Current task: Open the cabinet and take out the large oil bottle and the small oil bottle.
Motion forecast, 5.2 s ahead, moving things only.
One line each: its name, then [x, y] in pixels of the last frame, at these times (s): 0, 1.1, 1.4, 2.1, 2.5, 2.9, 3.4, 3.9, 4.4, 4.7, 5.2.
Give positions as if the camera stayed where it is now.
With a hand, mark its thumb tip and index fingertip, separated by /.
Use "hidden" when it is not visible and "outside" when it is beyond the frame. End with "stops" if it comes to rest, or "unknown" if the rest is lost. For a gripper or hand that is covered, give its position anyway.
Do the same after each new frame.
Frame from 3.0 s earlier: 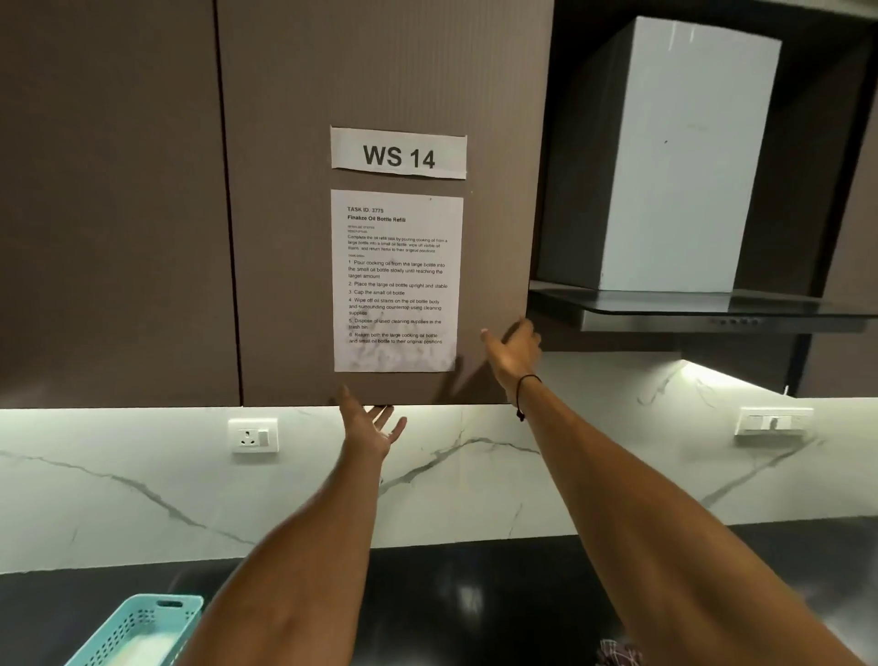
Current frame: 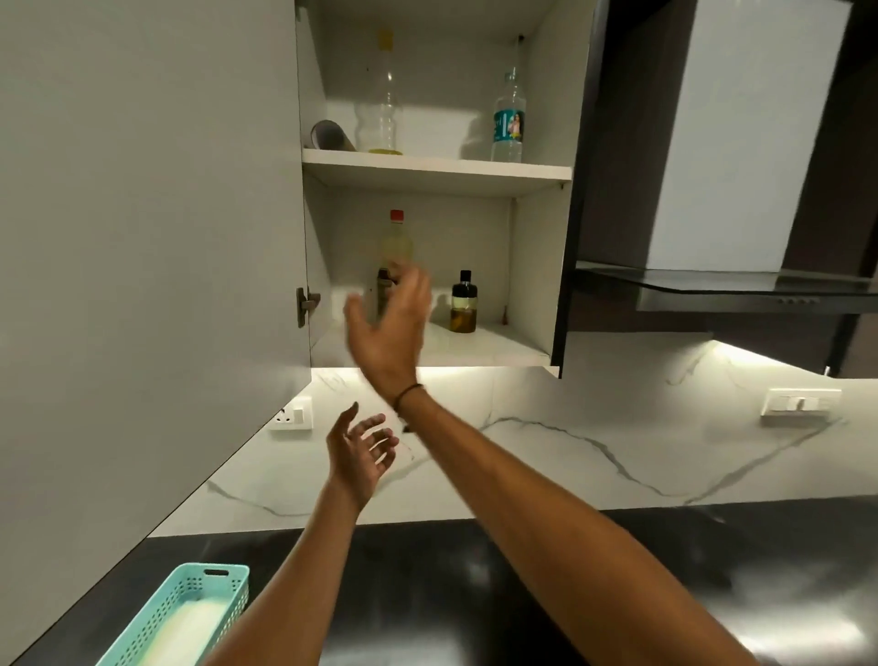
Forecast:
small glass oil bottle: [464, 309] [464, 307] [458, 314] [460, 444] [465, 577] [471, 622] [474, 632] [474, 640] stops
black dispenser cap: [465, 282] [466, 282] [460, 284] [463, 409] [467, 554] [471, 606] [475, 618] stops
left hand: [367, 406]/[390, 421] [434, 385]/[447, 398] [438, 398]/[453, 411] [417, 486]/[437, 493] [399, 600]/[413, 609] [393, 624]/[402, 636] [396, 631]/[405, 640] [398, 567]/[405, 571] [395, 409]/[397, 401] [383, 323]/[381, 314] [391, 303]/[363, 286]
right hand: [357, 290]/[392, 264] [445, 312]/[468, 300] [436, 318]/[460, 301] [435, 445]/[468, 419] [444, 590]/[467, 566] [454, 636]/[475, 610] [457, 650]/[478, 622] [462, 579]/[483, 571] [429, 398]/[445, 391] [418, 316]/[441, 303] [389, 289]/[428, 281]

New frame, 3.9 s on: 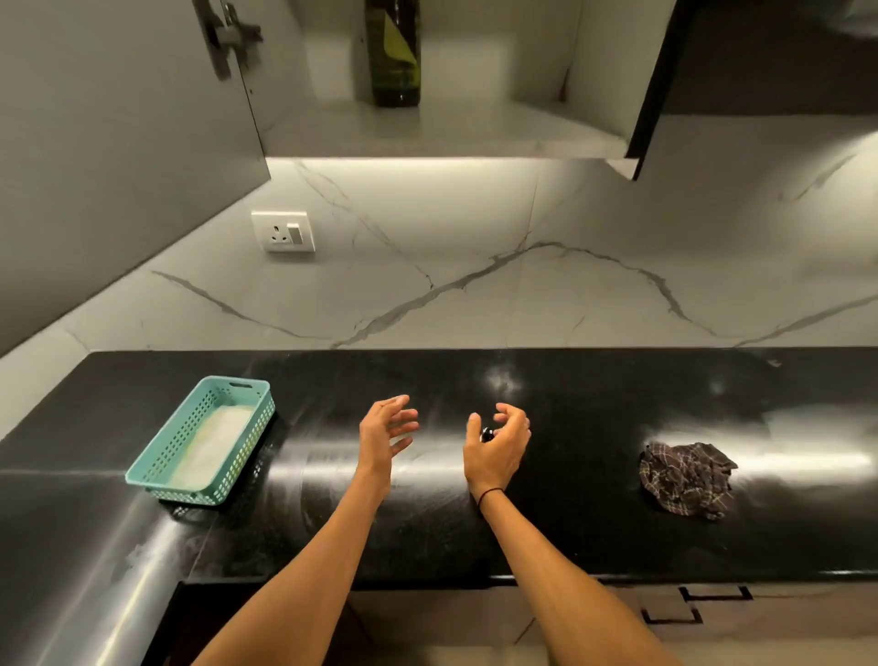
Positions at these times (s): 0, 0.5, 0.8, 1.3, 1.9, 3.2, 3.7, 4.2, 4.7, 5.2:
large plastic oil bottle: [394, 48] [394, 48] [394, 48] [394, 48] outside [379, 231] [408, 384] [405, 427] [408, 430] [408, 440]
red bottle cap: outside outside outside outside outside [375, 78] [403, 318] [404, 391] stops
left hand: [401, 401]/[411, 403] [380, 220]/[385, 208] [352, 71]/[352, 58] [382, 55]/[339, 27] [414, 67]/[389, 45] [401, 303]/[364, 256] [417, 431]/[395, 393] [419, 467]/[399, 432] [416, 470]/[403, 435] [366, 466]/[350, 441]
right hand: [472, 415]/[496, 409] [425, 201]/[450, 189] [407, 51]/[448, 25] [377, 28]/[443, 19] [369, 39]/[401, 26] [351, 283]/[408, 236] [385, 422]/[420, 380] [388, 461]/[418, 429] [396, 465]/[420, 434] [399, 435]/[433, 409]

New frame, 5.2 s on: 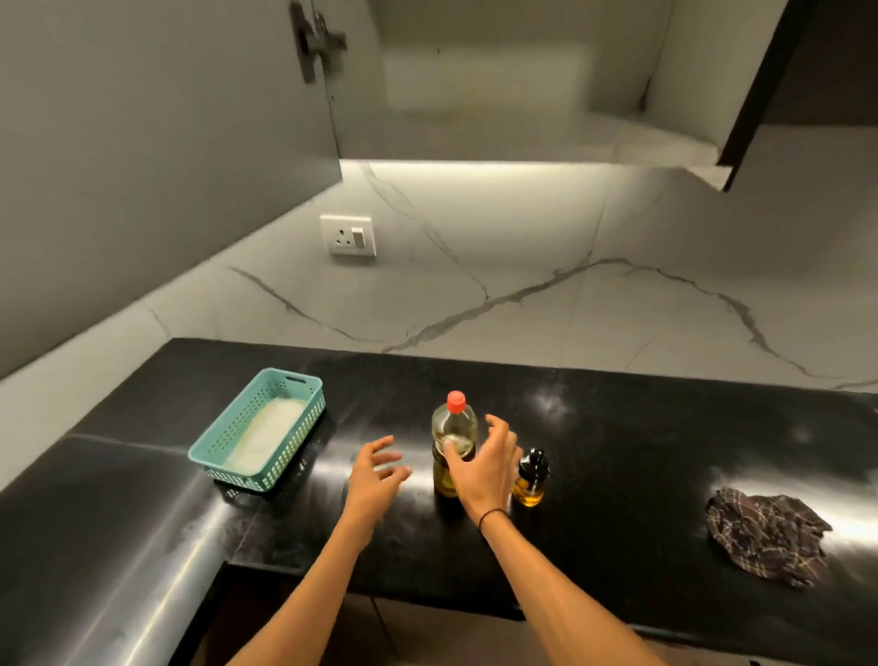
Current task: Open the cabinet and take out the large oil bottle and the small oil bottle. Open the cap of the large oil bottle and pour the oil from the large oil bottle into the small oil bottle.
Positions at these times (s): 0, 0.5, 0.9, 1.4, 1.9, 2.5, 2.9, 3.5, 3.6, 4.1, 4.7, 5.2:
brown cabinet door with paper signs: [151, 137] outside outside outside outside outside outside [538, 84] stops
red bottle cap: [456, 401] [456, 401] [456, 401] [456, 401] [456, 401] [456, 401] [456, 401] [456, 401] [456, 401] hidden hidden [471, 368]
left hand: [410, 472]/[396, 444] [110, 250]/[191, 236] [298, 333]/[287, 302] [550, 231]/[436, 200] [614, 192]/[575, 202] [601, 180]/[557, 203] [601, 201]/[558, 214] [434, 379]/[434, 351] [428, 409]/[433, 376] [479, 442]/[469, 419] [473, 449]/[463, 423] [479, 449]/[467, 403]
right hand: [445, 444]/[482, 421] outside unknown

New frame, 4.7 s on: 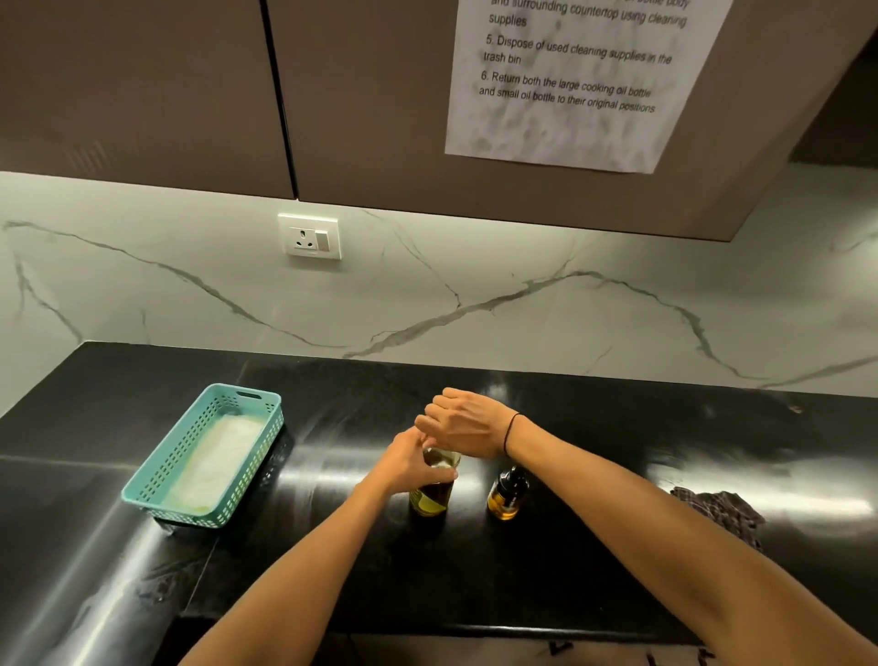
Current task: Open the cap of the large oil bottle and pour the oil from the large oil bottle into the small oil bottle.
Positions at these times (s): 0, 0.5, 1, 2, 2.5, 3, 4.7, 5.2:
small glass oil bottle: [506, 497] [506, 497] [506, 497] [506, 497] [506, 497] [510, 492] [548, 473] [530, 453]
large plastic oil bottle: [434, 479] [439, 472] [455, 471] stops
red bottle cap: hidden [458, 393] [460, 414] [464, 450] stops
black dispenser cap: [513, 479] [513, 479] [513, 479] [513, 479] [513, 479] [516, 473] [576, 414] [609, 397]
left hand: [457, 474]/[444, 444] [465, 476]/[449, 424] [418, 496]/[394, 436] [441, 565]/[435, 535] [493, 576]/[488, 544] [483, 566]/[483, 541] [560, 507]/[589, 477] unknown
right hand: [428, 438]/[430, 425] [453, 405]/[451, 391] [457, 439]/[454, 432] [508, 426]/[516, 415] [492, 505]/[502, 464] [494, 492]/[504, 470] [548, 448]/[517, 427] unknown

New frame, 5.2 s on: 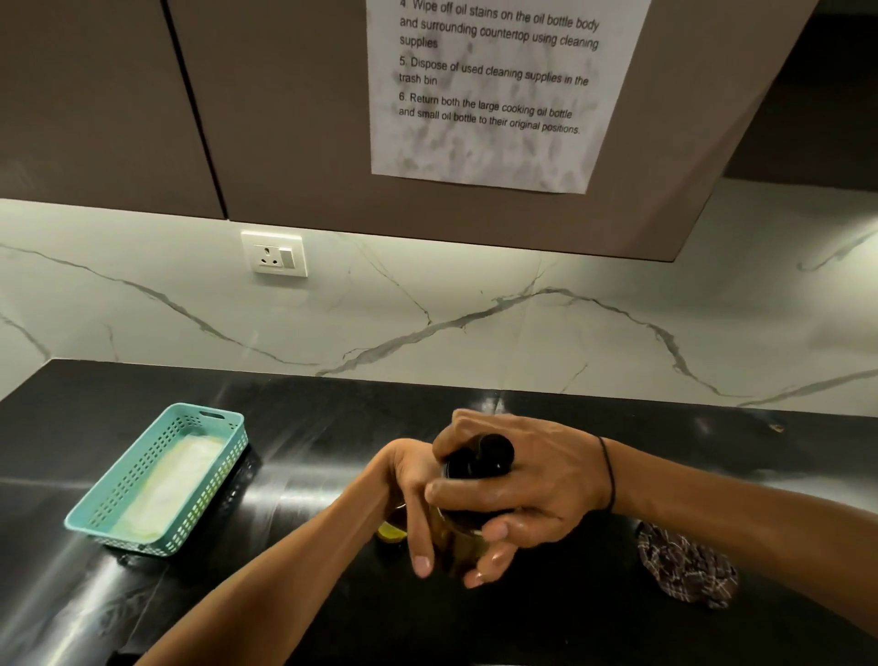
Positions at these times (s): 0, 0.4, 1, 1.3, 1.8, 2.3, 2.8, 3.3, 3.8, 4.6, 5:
small glass oil bottle: [466, 484] [453, 467] [434, 443] [398, 444] [355, 441] [350, 442] [350, 443] [342, 443] [346, 446] [331, 452] [322, 446]
large plastic oil bottle: [392, 523] [392, 523] [392, 523] [392, 523] [392, 523] [392, 523] [392, 523] [392, 523] [392, 523] [400, 497] [415, 481]
black dispenser cap: [492, 434] [492, 418] [489, 377] [489, 433] [484, 476] [481, 473] [479, 471] [469, 484] stops

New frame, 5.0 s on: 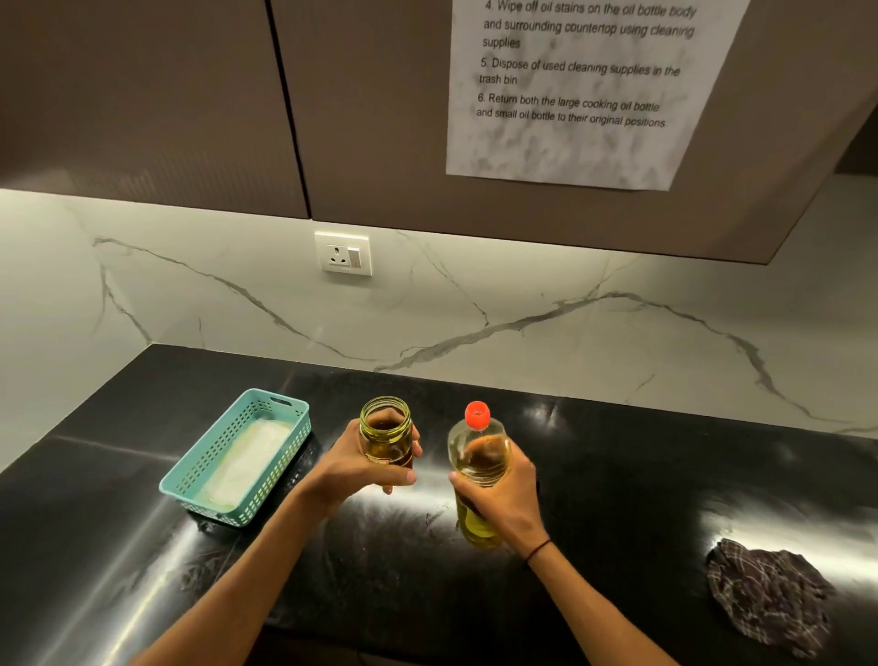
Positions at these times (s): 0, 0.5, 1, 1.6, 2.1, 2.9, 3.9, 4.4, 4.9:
small glass oil bottle: [387, 435] [403, 410] [410, 399] [414, 393] [414, 394] [415, 396] [419, 401] stops
large plastic oil bottle: [479, 475] [499, 419] [523, 397] [541, 377] [540, 374] [542, 377] [551, 383] [552, 387] [553, 390]
left hand: [420, 471]/[419, 434] [432, 447]/[427, 419] [437, 436]/[432, 406] [438, 429]/[434, 399] [438, 429]/[433, 401] [442, 434]/[434, 408] [444, 439]/[439, 411] [447, 444]/[441, 418] [448, 447]/[441, 424]
right hand: [449, 479]/[473, 453] [465, 439]/[492, 393] [471, 420]/[498, 371] [480, 402]/[501, 347] [478, 395]/[501, 349] [478, 398]/[501, 348] [489, 401]/[510, 359] stops

